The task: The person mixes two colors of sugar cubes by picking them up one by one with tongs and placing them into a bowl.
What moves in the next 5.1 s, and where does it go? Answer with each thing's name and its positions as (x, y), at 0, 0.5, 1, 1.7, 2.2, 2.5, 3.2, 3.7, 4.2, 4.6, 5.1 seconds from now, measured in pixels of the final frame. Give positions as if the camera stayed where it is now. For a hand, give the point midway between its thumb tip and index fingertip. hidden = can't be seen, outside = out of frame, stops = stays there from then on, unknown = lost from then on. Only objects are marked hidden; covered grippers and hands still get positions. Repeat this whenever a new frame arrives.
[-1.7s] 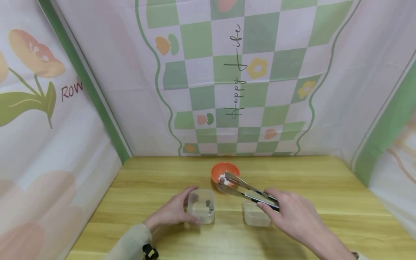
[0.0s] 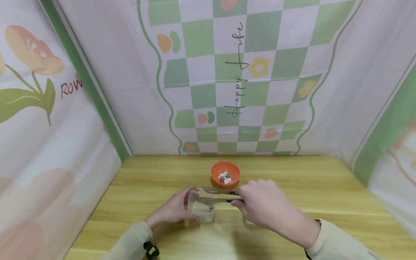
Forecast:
metal tongs with black grips: (223, 198) (214, 200) (209, 198) (202, 206) (204, 202) (202, 204) (206, 202) (207, 202) (209, 202) (211, 202) (214, 201)
right hand: (246, 203) (237, 202) (231, 192) (221, 196) (222, 197) (223, 197) (226, 196) (227, 196) (230, 198) (231, 202) (234, 206)

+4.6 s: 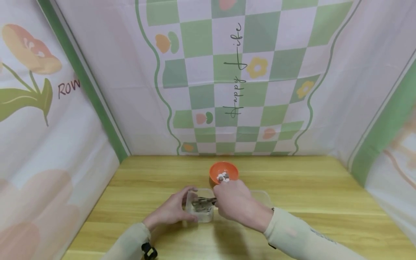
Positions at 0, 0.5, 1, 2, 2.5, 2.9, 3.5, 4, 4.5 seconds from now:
metal tongs with black grips: (209, 202) (213, 201) (215, 201) (220, 203) (222, 203) (225, 199) (232, 190) (241, 180) (243, 179)
brown sugar cube: (198, 204) (199, 202) (198, 200) (200, 200) (201, 198) (203, 194) (211, 182) (221, 173) (225, 174)
right hand: (230, 202) (232, 206) (235, 208) (241, 211) (244, 212) (244, 210) (253, 201) (260, 190) (260, 187)

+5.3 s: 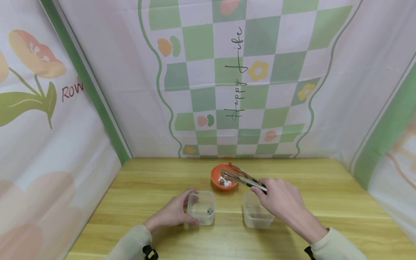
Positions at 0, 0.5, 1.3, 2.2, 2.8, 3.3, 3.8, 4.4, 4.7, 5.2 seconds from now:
metal tongs with black grips: (246, 180) (245, 183) (241, 185) (222, 199) (215, 203) (210, 206) (208, 208) (210, 210) (211, 209) (215, 209)
right hand: (264, 190) (263, 194) (259, 191) (245, 203) (236, 205) (230, 205) (228, 207) (230, 210) (232, 211) (238, 212)

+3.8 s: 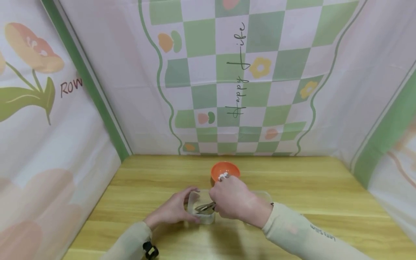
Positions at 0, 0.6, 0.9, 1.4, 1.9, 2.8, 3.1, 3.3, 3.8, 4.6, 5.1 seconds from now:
metal tongs with black grips: (209, 207) (211, 208) (212, 208) (216, 207) (218, 207) (221, 206) (222, 205) (224, 202) (230, 192) (244, 179) (246, 173)
brown sugar cube: hidden (199, 212) (198, 211) (198, 210) (199, 209) (200, 205) (200, 203) (202, 198) (208, 188) (222, 172) (226, 166)
right hand: (229, 206) (230, 208) (233, 209) (239, 210) (240, 212) (243, 213) (243, 211) (246, 210) (251, 201) (262, 187) (264, 181)

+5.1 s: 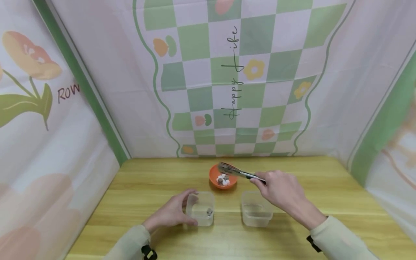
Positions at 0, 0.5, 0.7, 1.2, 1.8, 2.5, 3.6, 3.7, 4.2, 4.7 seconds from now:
metal tongs with black grips: (243, 174) (243, 174) (242, 175) (241, 176) (242, 176) (239, 184) (218, 192) (215, 194) (206, 203) (203, 207)
right hand: (261, 181) (263, 184) (262, 184) (261, 185) (260, 183) (260, 191) (241, 197) (238, 197) (224, 193) (214, 190)

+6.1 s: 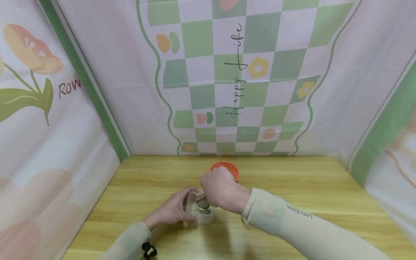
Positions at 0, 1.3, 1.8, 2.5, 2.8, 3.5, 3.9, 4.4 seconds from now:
metal tongs with black grips: (204, 202) (210, 200) (216, 198) (221, 197) (223, 197) (231, 193) (237, 185) (243, 177)
brown sugar cube: hidden (198, 203) (200, 200) (202, 195) (203, 194) (209, 188) (215, 180) (224, 172)
right hand: (222, 190) (231, 200) (236, 203) (244, 204) (245, 204) (252, 201) (256, 193) (261, 185)

